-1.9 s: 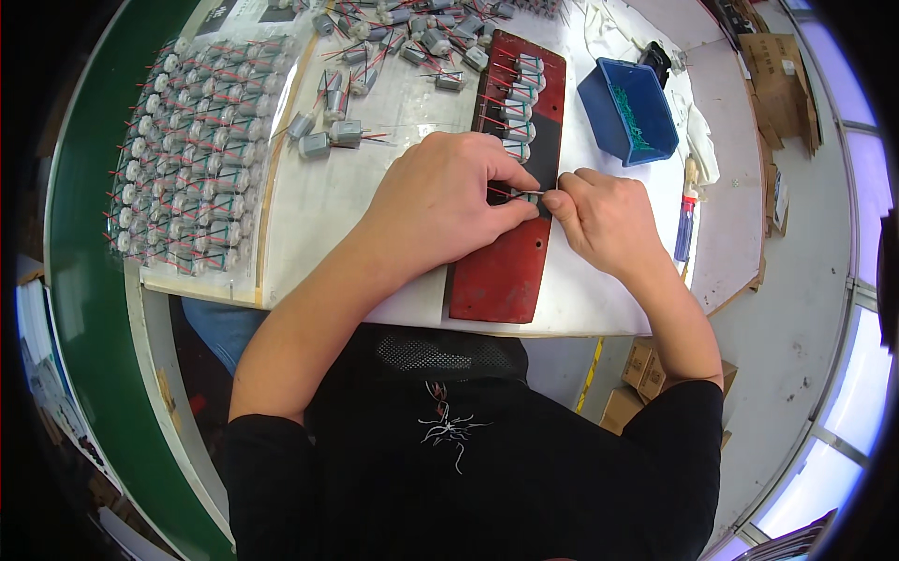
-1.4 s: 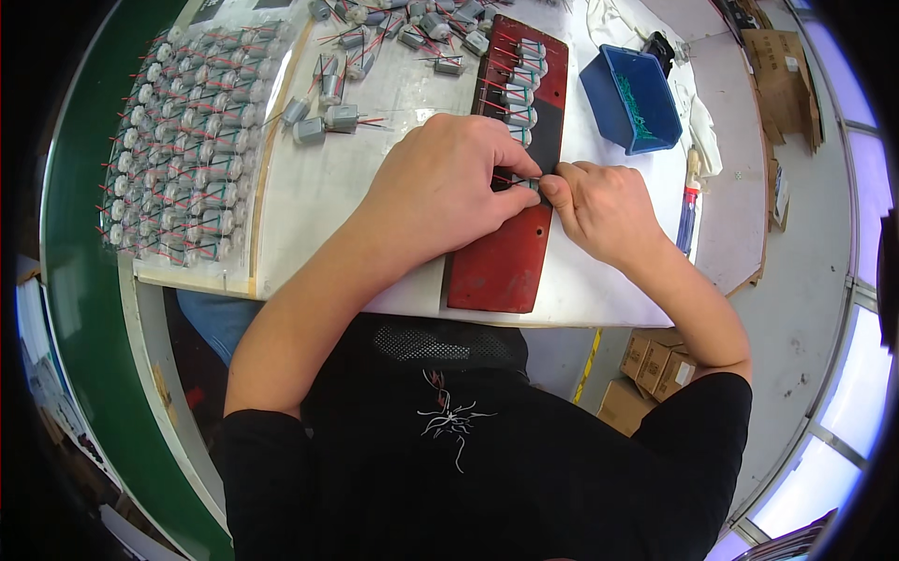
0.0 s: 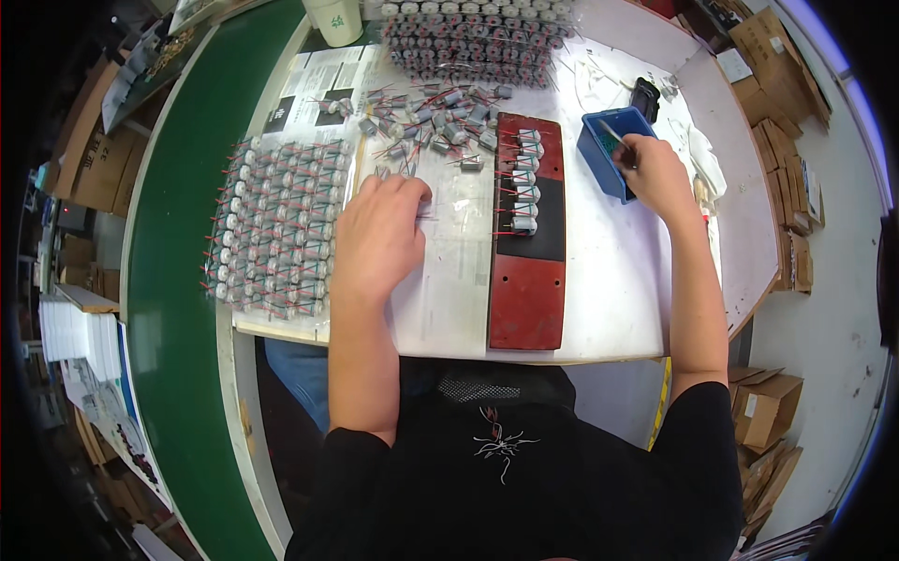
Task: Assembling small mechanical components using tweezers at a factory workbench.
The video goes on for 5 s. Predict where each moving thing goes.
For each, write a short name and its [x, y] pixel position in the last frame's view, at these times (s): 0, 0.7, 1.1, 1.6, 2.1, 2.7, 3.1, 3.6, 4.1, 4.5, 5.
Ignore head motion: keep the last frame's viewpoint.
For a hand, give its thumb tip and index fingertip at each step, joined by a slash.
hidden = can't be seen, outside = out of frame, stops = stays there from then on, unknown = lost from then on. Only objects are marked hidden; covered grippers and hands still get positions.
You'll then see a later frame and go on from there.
metal tweezers: [620, 144] [651, 159] [652, 162] [655, 164] [671, 158] [629, 189] [610, 205] [567, 237] [565, 240] [561, 243] [569, 239]
small gray motor with wires: [416, 208] hidden hidden hidden [455, 206] [461, 194] [524, 275] stops
left hand: [413, 219]/[420, 201] [509, 239]/[517, 225] [509, 241]/[517, 228] [516, 247]/[520, 232] [457, 206]/[455, 184] [477, 209]/[474, 183] [518, 291]/[521, 267] [513, 293]/[518, 280] [516, 292]/[521, 277] [523, 290]/[521, 277] [534, 281]/[525, 257]
right hand: [629, 168]/[625, 159] [634, 164]/[634, 152] [633, 162]/[633, 151] [634, 162]/[634, 150] [637, 158]/[634, 149] [586, 195]/[582, 186] [569, 218]/[565, 214] [540, 269]/[543, 264] [541, 273]/[547, 267] [541, 271]/[545, 261] [540, 269]/[549, 260]

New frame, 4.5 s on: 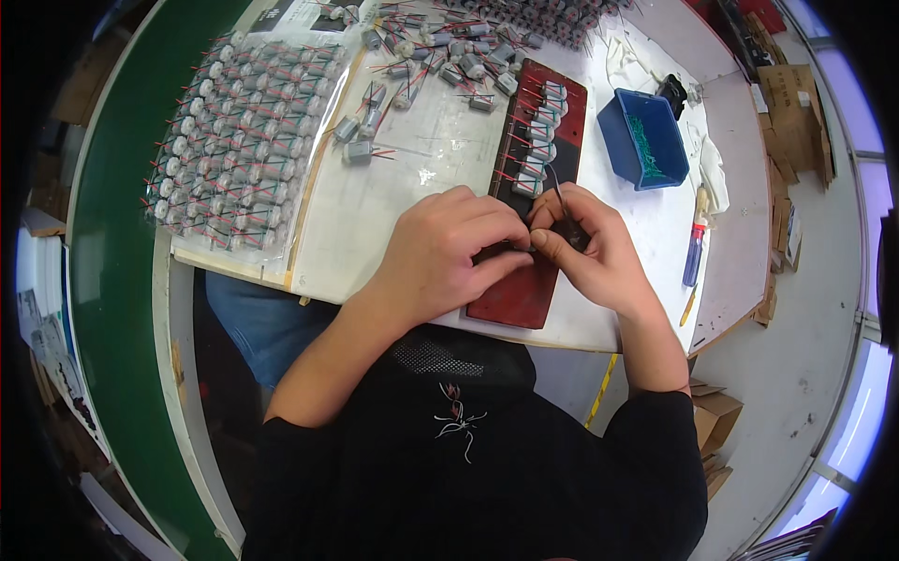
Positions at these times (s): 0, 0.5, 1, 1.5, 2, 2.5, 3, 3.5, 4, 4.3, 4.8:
metal tweezers: [565, 213] [574, 211] [551, 239] [547, 232] [550, 232] [548, 230] [659, 136] [682, 128] [670, 159] stops
small gray motor with wires: [527, 244] [523, 239] [529, 239] [529, 238] [528, 238] [528, 239] [529, 208] [530, 201] stops
left hand: [511, 256]/[514, 241] [527, 248]/[523, 220] [528, 250]/[530, 229] [528, 247]/[529, 225] [526, 248]/[529, 225] [527, 247]/[530, 225] [523, 223]/[530, 203] [538, 171]/[510, 131] [521, 100]/[485, 113] [522, 91]/[490, 113] [518, 105]/[494, 126]
right hand: [536, 238]/[542, 229] [535, 237]/[546, 229] [553, 240]/[578, 243] [547, 233]/[573, 241] [551, 237]/[573, 244] [543, 235]/[575, 243] [638, 134]/[646, 135] [653, 126]/[656, 125] [649, 145]/[650, 145] stops

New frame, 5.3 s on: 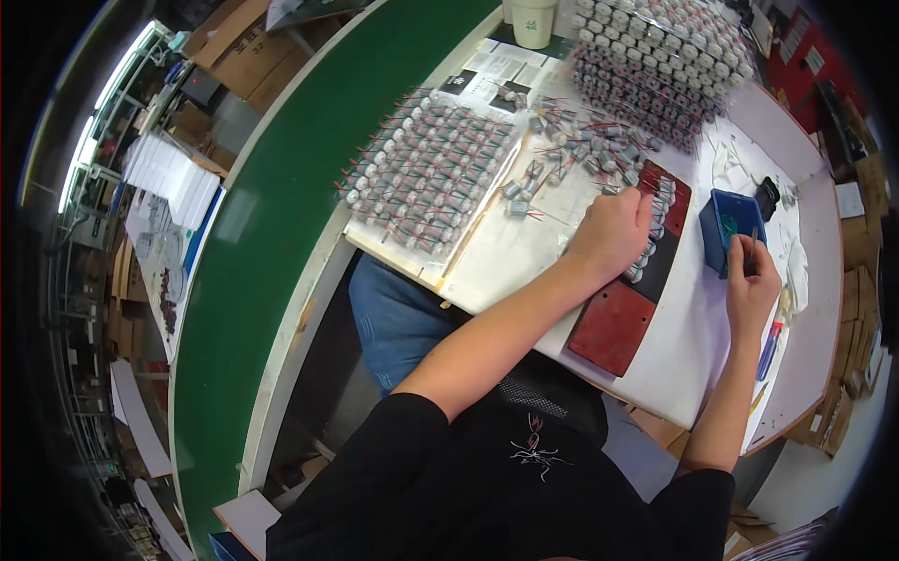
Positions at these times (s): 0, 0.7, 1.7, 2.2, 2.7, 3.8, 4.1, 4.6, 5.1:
metal tweezers: [751, 252] [745, 249] [743, 257] [742, 257] [743, 256] [724, 222] [738, 228] [752, 245] [746, 255]
small gray motor with wires: [517, 209] [517, 209] [517, 209] [517, 209] [517, 209] [551, 241] [643, 246] [643, 256] [629, 254]
bunch of wired gray motors: [650, 243] [644, 250] [418, 124] [419, 124] [408, 110] stops
left hand: [648, 195]/[631, 215] [649, 203]/[627, 223] [441, 83]/[426, 96] [438, 93]/[415, 88] [420, 85]/[404, 69] [543, 242]/[544, 234] [629, 255]/[640, 237] [635, 266]/[652, 247] [627, 270]/[632, 248]
right hand: [735, 239]/[737, 242] [731, 238]/[734, 241] [732, 241]/[734, 243] [732, 240]/[733, 243] [733, 240]/[734, 244] [729, 241]/[728, 234] [731, 242]/[731, 240] [738, 244]/[743, 242] [714, 242]/[712, 236]

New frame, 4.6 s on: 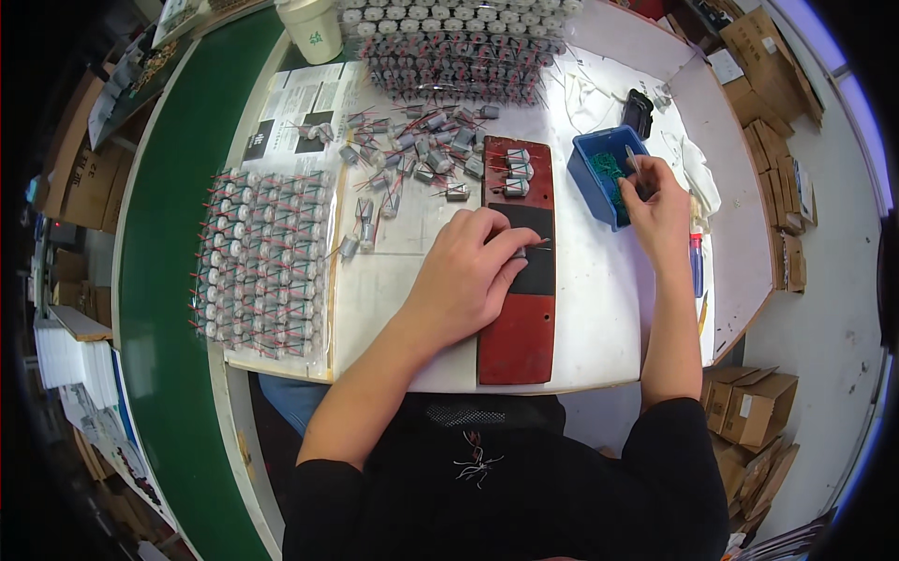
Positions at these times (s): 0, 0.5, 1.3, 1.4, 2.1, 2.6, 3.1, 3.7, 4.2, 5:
metal tweezers: [639, 174] [639, 199] [584, 240] [593, 228] [568, 229] [565, 233] [541, 256] [540, 253] [541, 249] [577, 221]
left hand: [514, 264]/[526, 236] [508, 271]/[504, 248] [506, 261]/[508, 238] [502, 261]/[503, 233] [510, 277]/[508, 264] [523, 270]/[515, 250] [523, 273]/[524, 251] [524, 272]/[525, 249] stops
right hand: [624, 180]/[628, 174] [596, 200]/[591, 192] [534, 253]/[533, 242] [544, 241]/[544, 232] [532, 261]/[533, 255] [528, 256]/[534, 250] [543, 255]/[571, 265] [539, 259]/[571, 266] [539, 254]/[573, 261] [562, 230]/[582, 259]

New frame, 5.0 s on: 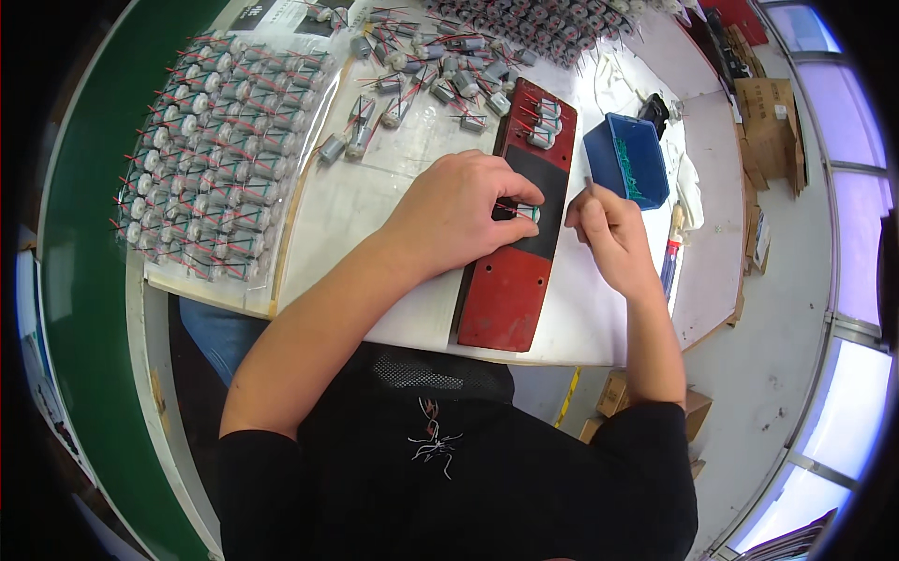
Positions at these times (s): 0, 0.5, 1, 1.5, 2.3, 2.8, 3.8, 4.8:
metal tweezers: [590, 192] [595, 201] [568, 177] [573, 186] [567, 241] [581, 246] [612, 258] [573, 284]
small gray motor with wires: [527, 213] [530, 213] [528, 212] [529, 215] [533, 216] [537, 217] [553, 245] [535, 226]
tiny green rubber band: [535, 215] [538, 214] [535, 213] [538, 215] [540, 217] [540, 217] [561, 252] hidden
left hand: [528, 228]/[529, 197] [528, 229]/[525, 185] [527, 227]/[521, 186] [530, 228]/[526, 191] [529, 228]/[525, 198] [532, 232]/[531, 207] [534, 255]/[556, 225] [538, 189]/[545, 207]
right hand: [577, 196]/[580, 231] [548, 220]/[560, 210] [544, 221]/[553, 206] [547, 228]/[551, 209] [549, 235]/[555, 223] [550, 220]/[566, 220] [566, 253]/[571, 250] [552, 260]/[565, 242]

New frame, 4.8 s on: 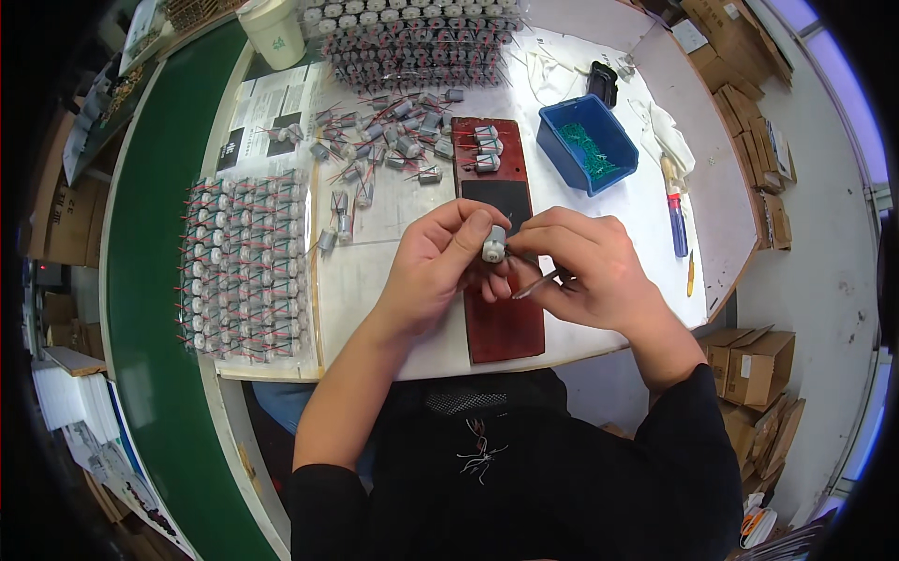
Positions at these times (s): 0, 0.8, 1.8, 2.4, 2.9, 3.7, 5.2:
metal tweezers: [544, 282] [544, 271] [497, 263] [580, 220] [591, 244] [580, 261] [593, 234]
small gray motor with wires: [494, 244] [486, 245] [474, 214] [481, 218] [488, 222] [488, 222] hidden
tiny green rubber band: hidden [497, 241] hidden [520, 240] [517, 259] [521, 290] [511, 225]
left hand: [480, 214]/[502, 223] [515, 261]/[505, 221] [481, 219]/[476, 203] [505, 256]/[499, 231] [504, 260]/[492, 249] [515, 290]/[504, 278] [496, 249]/[494, 226]
right hand: [521, 267]/[518, 249] [520, 253]/[524, 238] [510, 280]/[505, 263] [525, 241]/[528, 231] [518, 274]/[529, 253] [523, 292]/[527, 274] [524, 247]/[524, 231]

